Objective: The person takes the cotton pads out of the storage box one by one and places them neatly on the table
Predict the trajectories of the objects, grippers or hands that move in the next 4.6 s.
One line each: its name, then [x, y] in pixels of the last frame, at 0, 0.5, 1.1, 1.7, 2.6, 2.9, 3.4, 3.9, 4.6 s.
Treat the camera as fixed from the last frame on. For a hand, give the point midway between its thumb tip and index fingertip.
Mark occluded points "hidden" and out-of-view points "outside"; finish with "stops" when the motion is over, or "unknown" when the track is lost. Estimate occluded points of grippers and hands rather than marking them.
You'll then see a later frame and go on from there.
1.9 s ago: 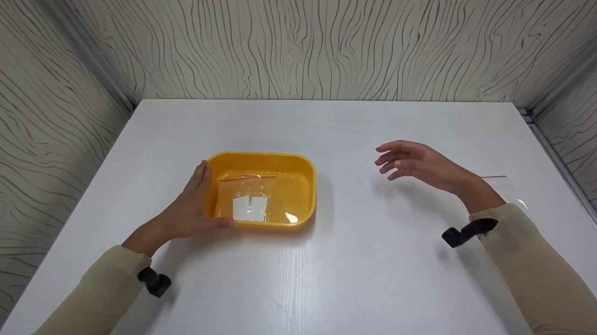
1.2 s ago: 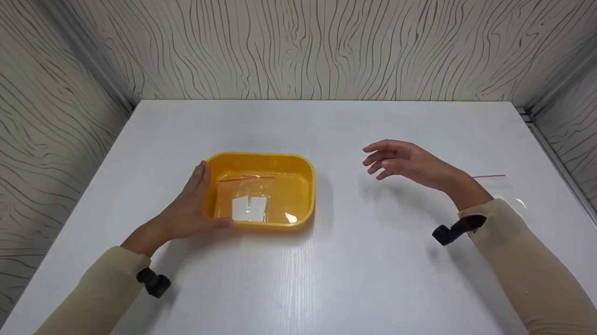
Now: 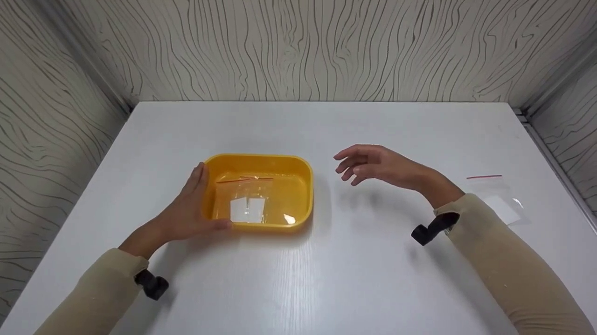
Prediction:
right hand: [351, 174] [340, 175] [329, 175] [316, 172] [289, 171] [281, 168] [267, 165] [255, 167] [240, 168]

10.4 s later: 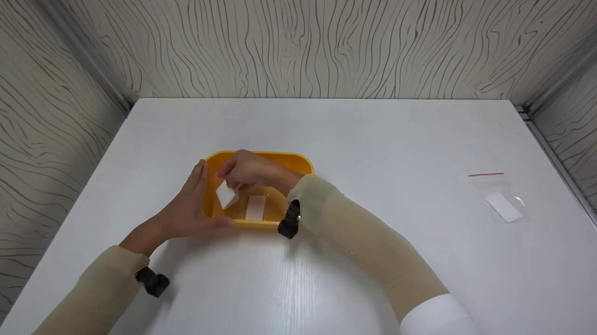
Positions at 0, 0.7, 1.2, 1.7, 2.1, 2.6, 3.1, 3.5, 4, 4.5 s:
cotton pad in clear zip bag: [226, 193] [227, 189] [232, 182] [242, 177] [250, 173] [262, 168] [274, 165] [283, 163] [295, 162] [308, 165]
right hand: [231, 189] [232, 185] [239, 179] [250, 175] [258, 172] [271, 169] [282, 165] [292, 163] [303, 160] [316, 163]

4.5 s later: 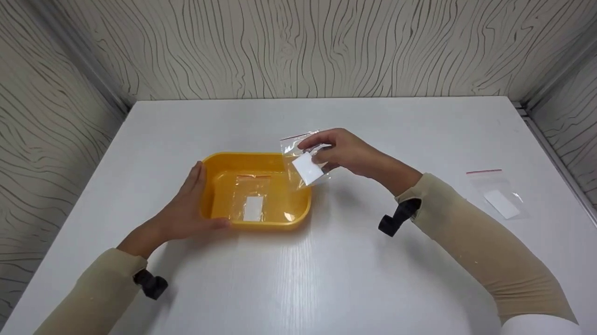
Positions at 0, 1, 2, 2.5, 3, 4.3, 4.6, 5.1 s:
cotton pad in clear zip bag: [306, 165] [336, 164] [359, 170] [369, 171] [379, 172] [413, 177] [424, 179] [439, 184]
right hand: [314, 162] [344, 164] [368, 171] [379, 173] [388, 173] [421, 178] [431, 179] [445, 181]

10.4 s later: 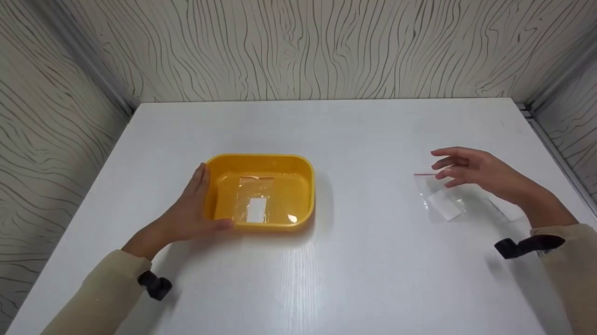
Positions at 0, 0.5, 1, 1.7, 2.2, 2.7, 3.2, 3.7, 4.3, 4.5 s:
right hand: [445, 171] [437, 169] [426, 169] [406, 162] [396, 162] [386, 160] [380, 158] [375, 158] [360, 155] [354, 154]

